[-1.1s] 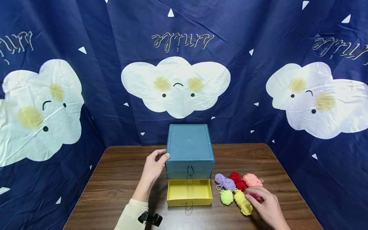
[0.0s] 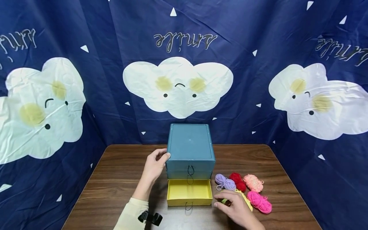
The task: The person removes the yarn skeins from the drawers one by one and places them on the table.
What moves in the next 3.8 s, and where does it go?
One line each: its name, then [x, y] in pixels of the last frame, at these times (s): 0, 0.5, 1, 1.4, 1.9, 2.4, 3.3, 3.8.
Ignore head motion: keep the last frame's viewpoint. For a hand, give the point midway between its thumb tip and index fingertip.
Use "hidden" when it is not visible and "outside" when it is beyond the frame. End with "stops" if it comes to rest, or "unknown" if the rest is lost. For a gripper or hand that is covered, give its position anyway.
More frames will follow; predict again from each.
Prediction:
right hand: [209, 202] [201, 207] [193, 208] [188, 211] [185, 212] [184, 210] [184, 196] [184, 192]

